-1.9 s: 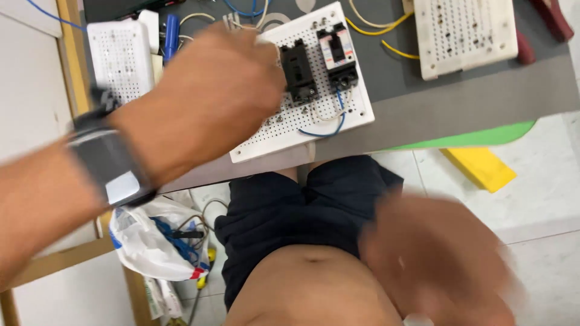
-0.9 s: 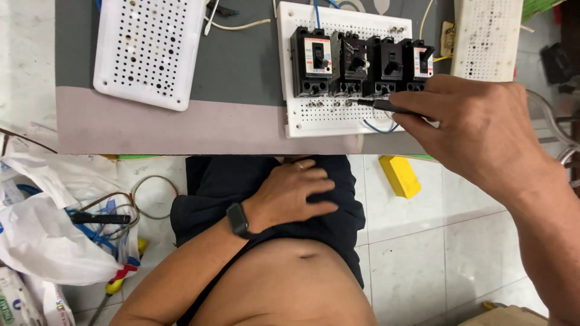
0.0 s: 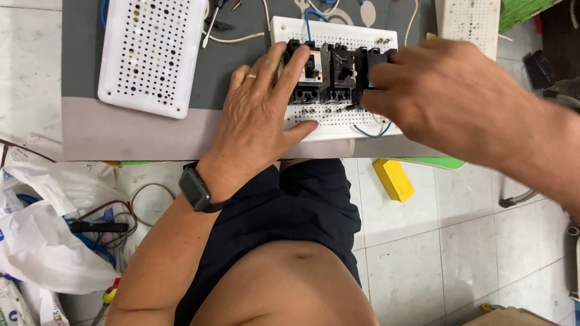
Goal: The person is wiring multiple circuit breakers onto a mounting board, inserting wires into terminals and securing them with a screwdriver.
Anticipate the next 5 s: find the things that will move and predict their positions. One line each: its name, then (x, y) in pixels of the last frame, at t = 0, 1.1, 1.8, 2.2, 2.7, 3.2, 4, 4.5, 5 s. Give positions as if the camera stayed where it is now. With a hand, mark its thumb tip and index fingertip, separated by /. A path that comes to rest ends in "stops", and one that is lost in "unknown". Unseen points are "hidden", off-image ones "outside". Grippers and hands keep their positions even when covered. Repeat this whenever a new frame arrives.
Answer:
black screwdriver with blue end: (362, 105) hidden (442, 85) (421, 83) (395, 88) (404, 84) (398, 88) (418, 79) (438, 73)
left hand: (313, 123)/(305, 51) (309, 119)/(306, 53) (309, 116)/(308, 52) (307, 114)/(307, 56) (308, 112)/(309, 57) (307, 112)/(311, 58) (309, 109)/(313, 60) (307, 109)/(309, 61) (304, 106)/(308, 61)
right hand: (404, 88)/(404, 113) (361, 91)/(386, 79) (445, 87)/(441, 81) (419, 91)/(417, 85) (436, 74)/(429, 82) (397, 65)/(419, 66) (398, 76)/(447, 79) (439, 56)/(432, 64) (432, 57)/(445, 38)

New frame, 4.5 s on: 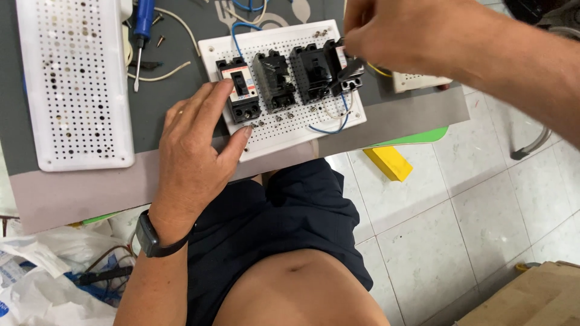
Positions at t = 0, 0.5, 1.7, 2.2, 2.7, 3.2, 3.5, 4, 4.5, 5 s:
black screwdriver with blue end: (349, 70) (364, 60) (355, 58) (363, 52) (358, 50) (356, 43) (356, 56) (356, 50) (354, 54) (362, 53)
right hand: (361, 42)/(359, 51) (353, 46)/(359, 23) (352, 46)/(333, 26) (346, 46)/(337, 27) (355, 48)/(328, 19) (347, 37)/(329, 17) (358, 48)/(328, 17) (341, 39)/(337, 12) (361, 45)/(333, 20) (354, 47)/(338, 0)

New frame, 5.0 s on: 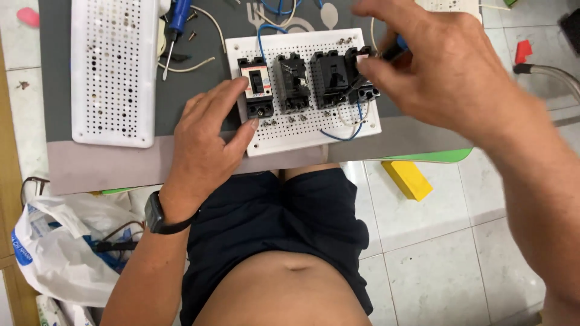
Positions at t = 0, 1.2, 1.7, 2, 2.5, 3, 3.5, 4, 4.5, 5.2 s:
left hand: (253, 119)/(245, 80) (261, 121)/(243, 66) (264, 125)/(254, 75) stops
right hand: (370, 59)/(357, 12) (369, 41)/(369, 33) (366, 44)/(363, 20) (369, 64)/(364, 32) (358, 54)/(349, 25) (369, 43)/(361, 26) (371, 62)/(339, 43) (355, 40)/(360, 34) (368, 53)/(372, 35) (370, 37)/(368, 37)

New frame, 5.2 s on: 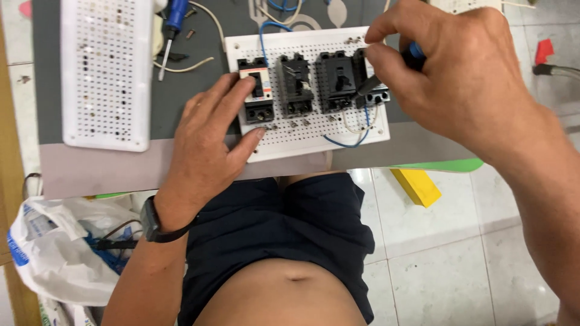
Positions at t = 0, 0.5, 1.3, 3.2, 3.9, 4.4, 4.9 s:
left hand: (262, 131)/(251, 82) (260, 132)/(249, 85) (260, 131)/(245, 80) (280, 32)/outside (283, 124)/(267, 71) (277, 121)/(266, 72) (277, 121)/(265, 74)
right hand: (379, 43)/(377, 43) (395, 62)/(361, 18) (372, 54)/(358, 30) (375, 71)/(349, 26) (375, 68)/(354, 23) (376, 65)/(360, 24) (381, 65)/(352, 26)

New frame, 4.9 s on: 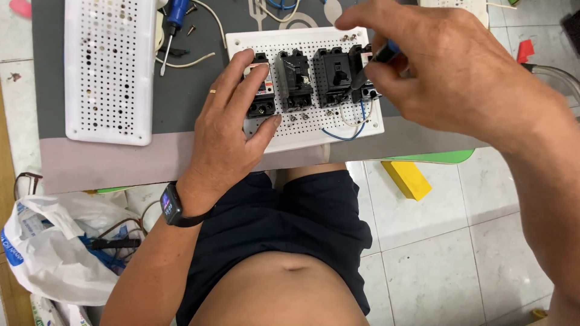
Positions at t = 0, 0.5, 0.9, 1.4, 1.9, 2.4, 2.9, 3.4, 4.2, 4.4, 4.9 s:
left hand: (276, 115)/(265, 68) (275, 117)/(266, 72) (279, 116)/(268, 71) (278, 114)/(267, 71) (279, 114)/(268, 73) (277, 114)/(268, 71) (278, 114)/(268, 71) (264, 110)/(242, 62) (283, 112)/(260, 73) (285, 110)/(259, 73) (280, 110)/(259, 73)
right hand: (376, 60)/(349, 22) (372, 51)/(358, 22) (385, 74)/(344, 38) (371, 42)/(359, 27) (379, 71)/(344, 33) (372, 46)/(362, 27) (376, 60)/(366, 38) (387, 53)/(380, 53) (370, 61)/(348, 34) (382, 53)/(350, 29) (373, 65)/(347, 36)

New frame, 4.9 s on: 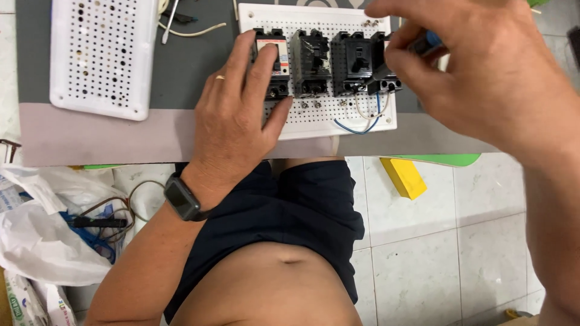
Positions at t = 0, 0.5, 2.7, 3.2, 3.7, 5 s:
black screwdriver with blue end: (404, 56) (403, 55) (442, 45) (431, 52) (438, 46) hidden
right hand: (399, 51)/(375, 15) (396, 42)/(405, 35) (422, 30)/(413, 0) (418, 43)/(418, 14) (429, 44)/(410, 2) (419, 42)/(423, 21)

